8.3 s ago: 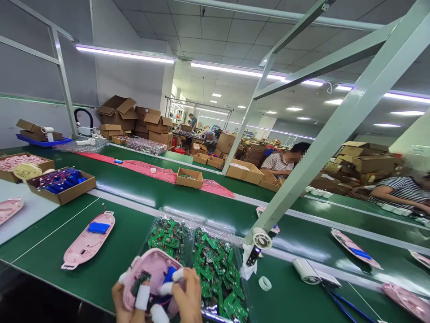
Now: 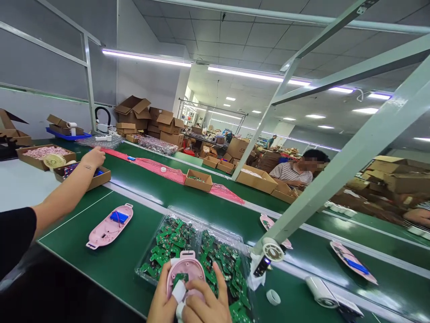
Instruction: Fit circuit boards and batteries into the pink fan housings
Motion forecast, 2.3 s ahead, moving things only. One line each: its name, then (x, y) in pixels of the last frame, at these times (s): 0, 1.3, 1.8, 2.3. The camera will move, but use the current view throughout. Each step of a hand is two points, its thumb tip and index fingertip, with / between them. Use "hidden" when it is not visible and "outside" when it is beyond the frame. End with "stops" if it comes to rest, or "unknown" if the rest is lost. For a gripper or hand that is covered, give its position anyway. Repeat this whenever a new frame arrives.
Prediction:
pink fan housing: (186, 287) (162, 270) (216, 205) (224, 208)
left hand: (178, 281)/(173, 262) (149, 245)/(154, 246) (106, 251)/(106, 244) (99, 234)/(97, 230)
right hand: (188, 297)/(186, 314) (184, 296)/(180, 263) (220, 205)/(217, 207) (217, 206)/(219, 204)

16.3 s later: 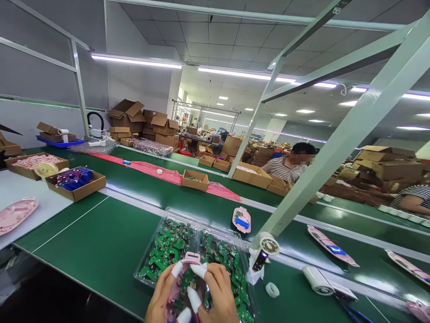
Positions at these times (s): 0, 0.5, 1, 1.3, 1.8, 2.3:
green circuit board: (190, 281) (192, 280) (186, 287) (185, 288) (185, 287) (181, 281)
left hand: (180, 305)/(179, 268) (180, 307)/(172, 270) (175, 313)/(173, 277) (175, 318)/(175, 274) (170, 316)/(171, 276) (174, 306)/(173, 265)

